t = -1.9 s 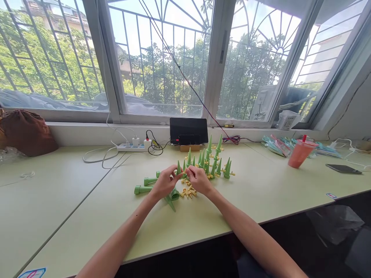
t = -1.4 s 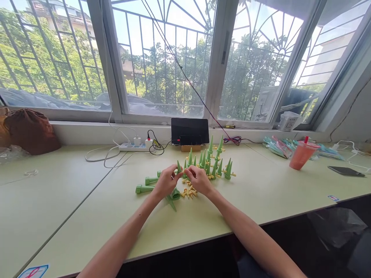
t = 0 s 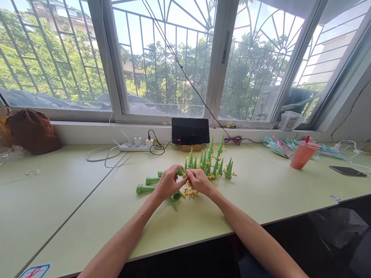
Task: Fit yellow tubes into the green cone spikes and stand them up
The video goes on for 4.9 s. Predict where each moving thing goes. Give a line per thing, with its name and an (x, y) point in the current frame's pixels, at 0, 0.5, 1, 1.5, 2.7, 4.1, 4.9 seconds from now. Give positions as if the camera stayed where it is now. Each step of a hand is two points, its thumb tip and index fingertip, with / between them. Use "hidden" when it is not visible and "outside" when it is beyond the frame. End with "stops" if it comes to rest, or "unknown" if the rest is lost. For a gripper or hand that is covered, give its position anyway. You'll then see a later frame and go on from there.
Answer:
left hand: (187, 178)/(185, 172) (185, 177)/(185, 173) (183, 173)/(186, 167) (182, 166)/(180, 175) (179, 164)/(176, 180) (185, 174)/(185, 176) (182, 167)/(182, 187)

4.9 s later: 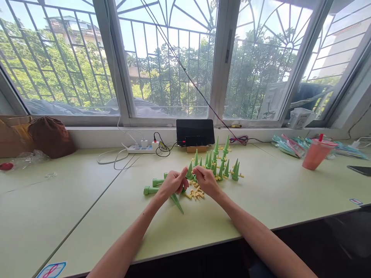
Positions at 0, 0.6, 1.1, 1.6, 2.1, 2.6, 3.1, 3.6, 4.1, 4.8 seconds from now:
left hand: (188, 168)/(188, 188) (189, 170)/(190, 185) (192, 177)/(186, 184) (192, 179)/(190, 179) (190, 177)/(192, 172) (189, 173)/(188, 169) (186, 168)/(187, 185) (189, 171)/(184, 186) (190, 175)/(182, 184) (193, 179)/(190, 180)

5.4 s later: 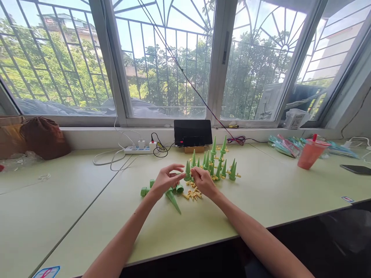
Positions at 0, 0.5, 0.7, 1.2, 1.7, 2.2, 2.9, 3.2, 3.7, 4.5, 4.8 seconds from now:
left hand: (186, 174)/(185, 169) (187, 170)/(187, 189) (187, 171)/(188, 188) (187, 171)/(189, 183) (188, 173)/(185, 186) (189, 177)/(184, 185) (190, 178)/(187, 177) (190, 178)/(188, 174) (187, 177)/(190, 172) (185, 172)/(184, 180) (184, 168)/(185, 185)

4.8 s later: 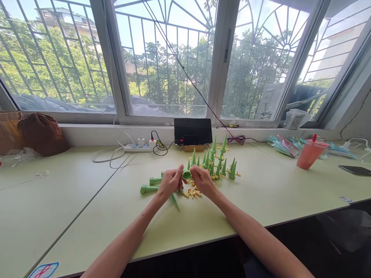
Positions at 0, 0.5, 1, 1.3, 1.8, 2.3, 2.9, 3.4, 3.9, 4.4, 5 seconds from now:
left hand: (184, 166)/(185, 183) (189, 173)/(184, 181) (191, 177)/(188, 180) (190, 178)/(191, 176) (187, 176)/(193, 170) (186, 173)/(183, 175) (188, 171)/(186, 181) (190, 177)/(187, 177) (188, 176)/(191, 170) (184, 175)/(191, 170) (186, 172)/(186, 178)

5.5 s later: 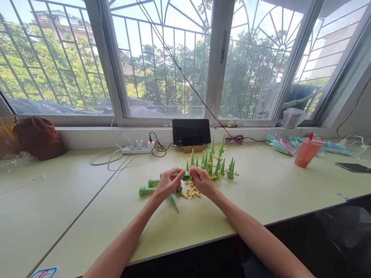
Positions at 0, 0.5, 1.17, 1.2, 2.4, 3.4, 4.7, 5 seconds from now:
green cone spike: (186, 175) (186, 169) (187, 170) (187, 170) (186, 166) stops
left hand: (187, 173)/(185, 178) (188, 177)/(189, 175) (189, 178)/(191, 172) (189, 179)/(191, 172) (188, 176)/(188, 177) (189, 176)/(191, 169) (189, 176)/(191, 171) (189, 175)/(191, 172)

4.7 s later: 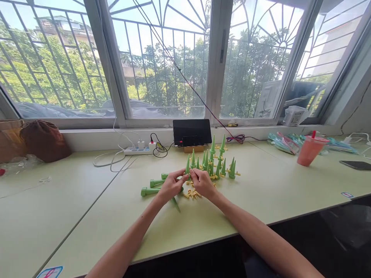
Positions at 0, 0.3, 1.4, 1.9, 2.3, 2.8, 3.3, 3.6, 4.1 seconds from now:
left hand: (190, 176)/(192, 171) (190, 175)/(192, 172) (189, 174)/(189, 180) (189, 174)/(187, 181) (189, 175)/(189, 180) (189, 173)/(189, 180) (190, 173)/(190, 179) (190, 173)/(191, 178) (188, 170)/(185, 174)

